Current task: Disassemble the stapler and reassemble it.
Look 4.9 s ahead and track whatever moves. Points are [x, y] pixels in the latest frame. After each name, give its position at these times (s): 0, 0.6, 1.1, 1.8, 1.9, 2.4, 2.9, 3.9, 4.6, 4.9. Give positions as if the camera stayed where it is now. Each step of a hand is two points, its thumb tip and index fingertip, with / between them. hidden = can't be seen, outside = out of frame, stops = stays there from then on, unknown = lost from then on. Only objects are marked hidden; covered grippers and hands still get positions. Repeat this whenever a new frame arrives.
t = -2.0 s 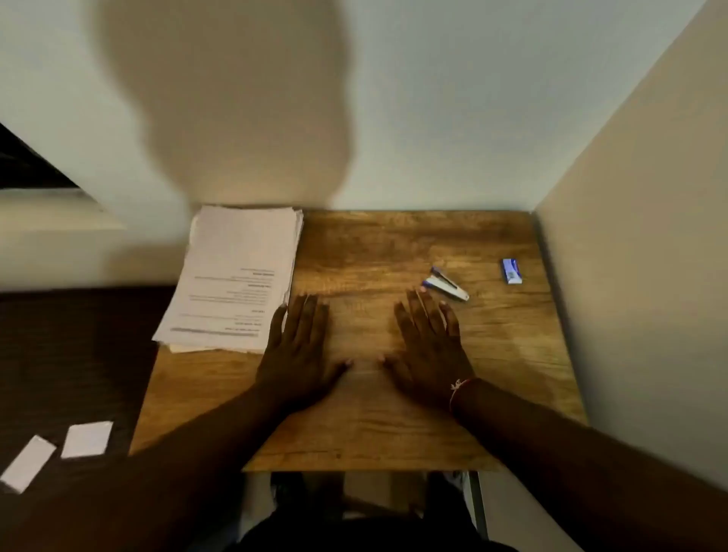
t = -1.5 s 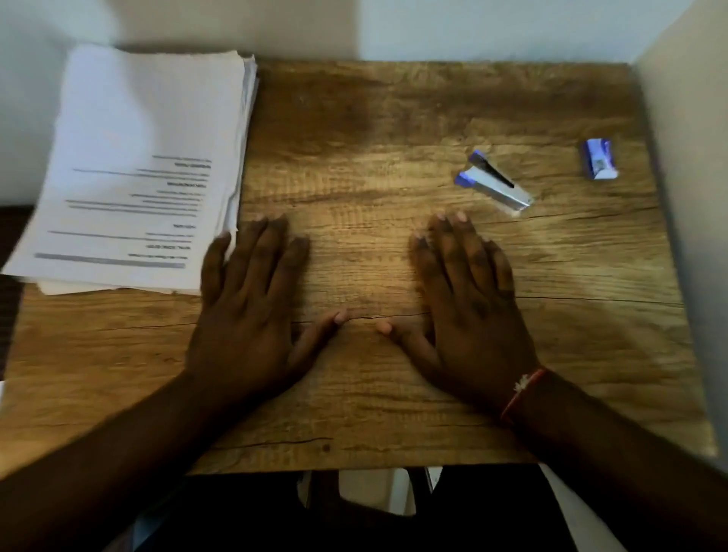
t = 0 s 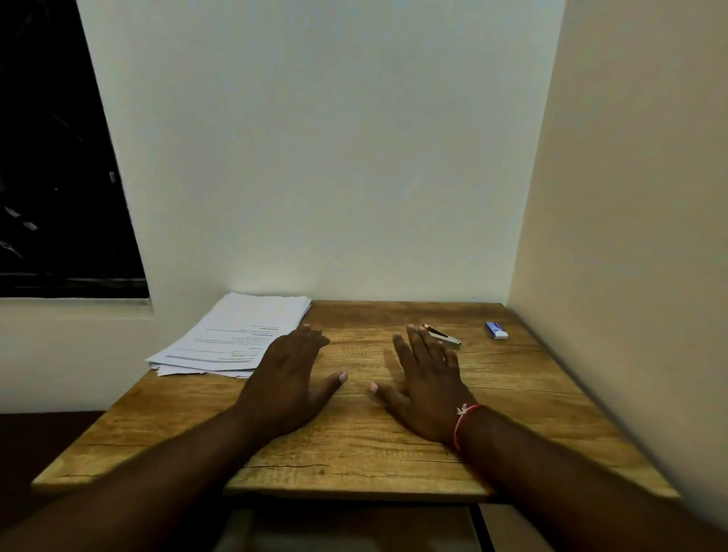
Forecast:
small metal stapler with blue tips: [442, 336] [430, 330] [387, 324] [370, 341] [369, 343] [368, 342] [373, 345] stops
left hand: [342, 376]/[326, 344] [384, 339]/[371, 315] [386, 358]/[378, 323] [371, 328]/[365, 324] [365, 327]/[361, 324] [361, 325]/[358, 320] [376, 341]/[369, 325] [378, 326]/[371, 321] stops
right hand: [374, 381]/[396, 332] [411, 332]/[424, 330] [375, 330]/[385, 313] [387, 325]/[387, 324] [391, 327]/[389, 326] [389, 335]/[392, 323] [381, 331]/[377, 324] [376, 323]/[376, 326] stops

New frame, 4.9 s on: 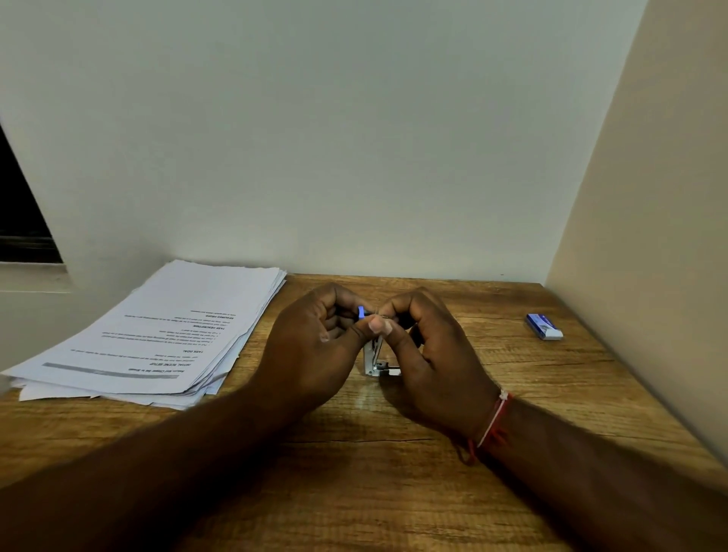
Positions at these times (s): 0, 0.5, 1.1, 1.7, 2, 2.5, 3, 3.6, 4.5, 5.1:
small metal stapler with blue tips: [374, 357] [377, 350] [379, 353] [369, 369] [368, 374] [374, 374] [372, 375] [365, 378] [371, 376] [368, 371]
left hand: [376, 321]/[365, 314] [347, 311]/[338, 312] [337, 361]/[332, 353] [365, 389]/[369, 360] [373, 383]/[394, 364] [373, 385]/[380, 374] [377, 386]/[367, 375] [384, 386]/[355, 379] [364, 381]/[349, 367] [354, 390]/[344, 364]
right hand: [382, 320]/[383, 323] [413, 320]/[409, 321] [423, 339]/[421, 342] [405, 364]/[401, 362] [397, 376]/[391, 366] [397, 375]/[392, 365] [394, 375]/[390, 365] [383, 379]/[381, 368] [384, 375]/[379, 367] [396, 369]/[387, 350]

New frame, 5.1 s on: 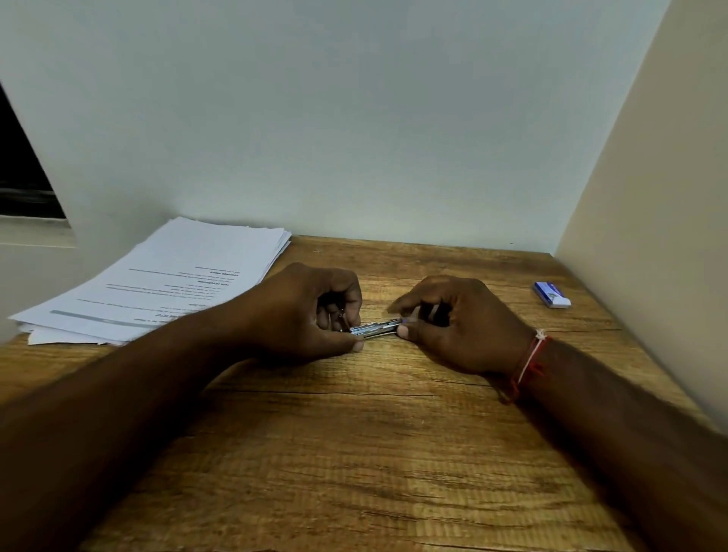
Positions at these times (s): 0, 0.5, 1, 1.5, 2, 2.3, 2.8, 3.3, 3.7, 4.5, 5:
small metal stapler with blue tips: [373, 330] [370, 331] [378, 331] [380, 331] [375, 331] [375, 329] [376, 333] [378, 332] [378, 331] [381, 329] [389, 335]
left hand: [359, 347]/[349, 321] [361, 343]/[353, 321] [362, 343]/[354, 321] [363, 343]/[357, 319] [376, 344]/[366, 321] [379, 343]/[371, 326] [384, 347]/[375, 330] [386, 348]/[378, 329] [388, 350]/[376, 338] [390, 340]/[387, 344] [393, 341]/[388, 346]
right hand: [401, 329]/[393, 311] [403, 330]/[392, 324] [397, 336]/[372, 325] [396, 342]/[367, 324] [379, 308]/[397, 320] [378, 317]/[396, 326] [379, 330]/[391, 331] [386, 332]/[399, 333] [388, 329]/[397, 335] [393, 321]/[399, 332] [400, 322]/[401, 336]

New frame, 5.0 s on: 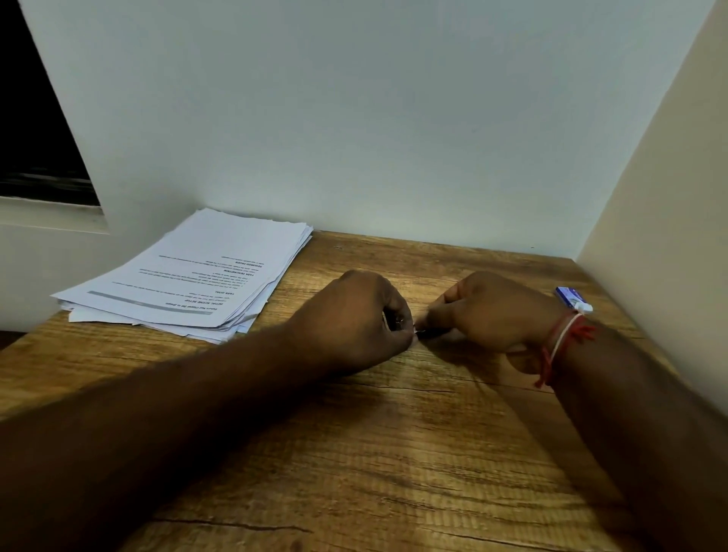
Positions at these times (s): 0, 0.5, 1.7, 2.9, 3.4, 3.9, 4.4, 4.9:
small metal stapler with blue tips: [409, 329] [414, 329] [401, 321] [424, 341] [431, 341] [409, 335] [409, 320] [409, 320]
small blue staple box: [573, 299] [573, 299] [573, 299] [573, 299] [552, 292] [457, 301] [404, 365] [404, 365]
left hand: [414, 335]/[409, 340] [413, 335]/[409, 338] [399, 334]/[398, 317] [414, 352]/[411, 315] [421, 339]/[414, 287] [393, 345]/[406, 302] [388, 317]/[388, 272] [399, 383]/[392, 357]
right hand: [421, 316]/[422, 331] [429, 320]/[423, 329] [403, 316]/[413, 329] [448, 305]/[458, 313] [539, 293]/[563, 304] [454, 316]/[443, 282] [420, 384]/[403, 335] [432, 382]/[420, 346]

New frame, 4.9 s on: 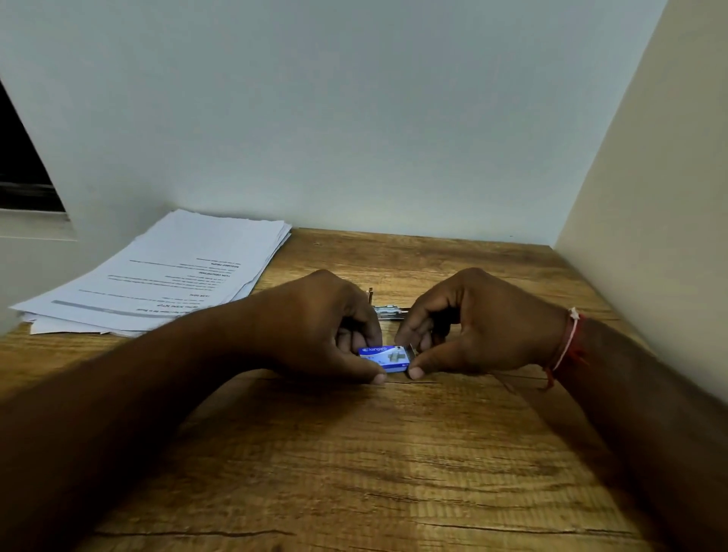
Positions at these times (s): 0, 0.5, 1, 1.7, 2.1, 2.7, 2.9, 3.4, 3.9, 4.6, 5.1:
small metal stapler with blue tips: [384, 312] [384, 312] [384, 312] [384, 312] [384, 312] [384, 312] [384, 312] [384, 312] [384, 312] [384, 312] [367, 312]
short strip of staples: hidden hidden hidden hidden hidden hidden hidden [410, 299] [401, 281] [399, 275] [385, 307]
left hand: [381, 377]/[374, 352] [380, 379]/[372, 349] [376, 377]/[372, 351] [372, 376]/[366, 353] [372, 377]/[366, 352] [373, 378]/[368, 352] [373, 377]/[368, 350] [394, 337]/[390, 317] [389, 290]/[385, 293] [379, 273]/[374, 285] [374, 329]/[374, 273]
right hand: [414, 374]/[401, 339] [422, 373]/[402, 330] [430, 376]/[405, 332] [409, 361]/[409, 350] [409, 361]/[413, 349] [408, 362]/[417, 353] [414, 361]/[420, 358] [422, 298]/[421, 304] [409, 284]/[408, 290] [406, 280]/[402, 269] [389, 301]/[388, 304]

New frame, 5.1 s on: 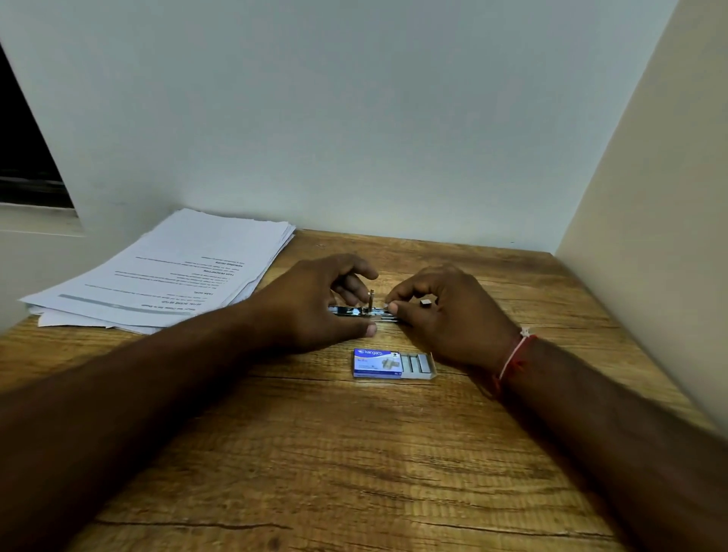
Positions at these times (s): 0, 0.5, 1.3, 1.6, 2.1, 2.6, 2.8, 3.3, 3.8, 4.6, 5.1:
small metal stapler with blue tips: [369, 313] [371, 314] [375, 316] [381, 316] [389, 319] [391, 317] [391, 317] [393, 317] stops
left hand: [375, 331]/[376, 275] [370, 323]/[381, 281] [371, 322]/[382, 280] [373, 323]/[382, 276] [373, 317]/[379, 292] stops
right hand: [391, 303]/[390, 306] [388, 308]/[388, 309] [393, 306]/[385, 296] [409, 317]/[384, 306] [417, 317]/[386, 313] [424, 310]/[403, 308] [426, 316]/[403, 310] [427, 319]/[401, 313] [427, 314]/[407, 311] [427, 307]/[411, 307] [434, 308]/[418, 308]

